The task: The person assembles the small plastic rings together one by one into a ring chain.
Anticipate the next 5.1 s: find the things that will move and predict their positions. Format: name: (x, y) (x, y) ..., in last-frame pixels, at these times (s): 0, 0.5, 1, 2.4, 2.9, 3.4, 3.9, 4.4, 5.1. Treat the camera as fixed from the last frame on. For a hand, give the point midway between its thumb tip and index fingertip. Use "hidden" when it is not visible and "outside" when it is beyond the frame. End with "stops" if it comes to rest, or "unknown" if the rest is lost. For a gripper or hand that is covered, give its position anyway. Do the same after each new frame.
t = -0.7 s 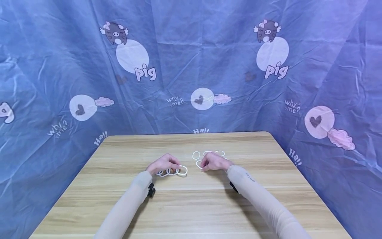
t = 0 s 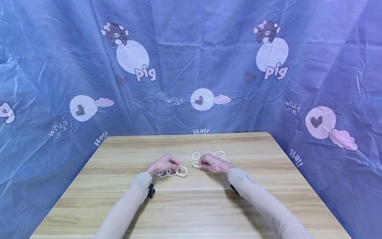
right hand: (204, 169) (203, 171) (202, 174) (205, 172) (204, 171) (204, 170) (199, 168) (196, 167) (193, 171)

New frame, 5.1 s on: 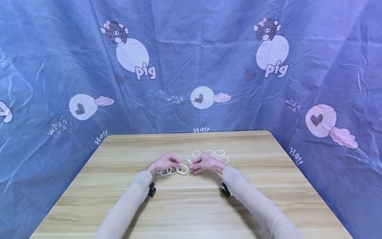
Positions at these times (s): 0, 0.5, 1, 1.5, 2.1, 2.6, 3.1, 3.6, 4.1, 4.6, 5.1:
left hand: (183, 168) (183, 167) (184, 168) (184, 168) (185, 168) (184, 168) (183, 167) (182, 167) (185, 162) (173, 161) (165, 164)
right hand: (194, 170) (195, 162) (195, 164) (193, 161) (191, 165) (190, 166) (190, 168) (194, 168) stops

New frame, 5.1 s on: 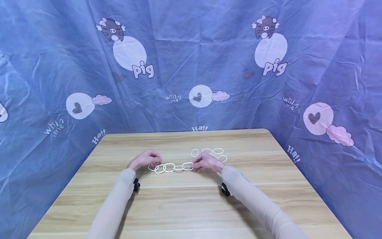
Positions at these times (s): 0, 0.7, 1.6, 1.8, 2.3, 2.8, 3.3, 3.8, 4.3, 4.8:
white plastic ring chain: (170, 168) (159, 167) (161, 167) (161, 168) (162, 169) stops
white plastic ring: (187, 167) (177, 167) stops
white plastic ring: (195, 153) (195, 153) (195, 153) (195, 153) (195, 153) (195, 153) (195, 153) (195, 153) (190, 160) (191, 161)
left hand: (163, 163) (150, 165) (175, 163) (179, 164) (180, 167) stops
right hand: (194, 168) (183, 170) (183, 167) (183, 167) (183, 166) (195, 163) (201, 159) (199, 159) (198, 164) (197, 166)

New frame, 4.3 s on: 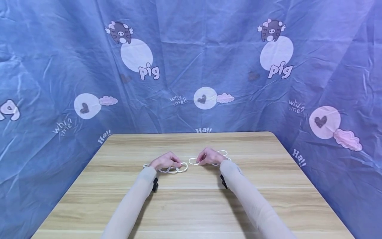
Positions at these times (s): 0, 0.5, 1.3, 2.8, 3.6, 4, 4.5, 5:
white plastic ring chain: (167, 170) (167, 170) (167, 171) (168, 171) (170, 171) (170, 171) (173, 172) (174, 172)
white plastic ring: (194, 161) (195, 162) (195, 162) (188, 166) (185, 165) (185, 165) (188, 166) (192, 167)
right hand: (202, 166) (201, 168) (201, 166) (192, 171) (190, 168) (190, 168) (194, 169) (198, 169)

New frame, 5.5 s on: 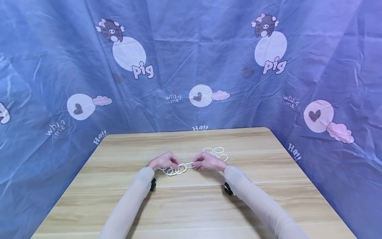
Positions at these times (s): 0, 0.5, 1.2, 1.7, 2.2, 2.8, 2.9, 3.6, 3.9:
left hand: (182, 170) (182, 169) (190, 165) (194, 167) stops
right hand: (196, 167) (198, 167) (200, 166) (201, 167) (205, 163) (216, 159) (218, 159) (215, 164) (214, 164)

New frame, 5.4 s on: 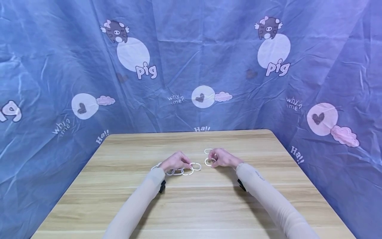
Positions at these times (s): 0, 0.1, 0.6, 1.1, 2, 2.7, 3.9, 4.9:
white plastic ring: (210, 162) (210, 161) (208, 158) (203, 161) (202, 163) (202, 161) (196, 161) (200, 164)
right hand: (215, 166) (216, 166) (212, 160) (208, 162) (206, 169) (207, 162) (201, 162) (206, 166)

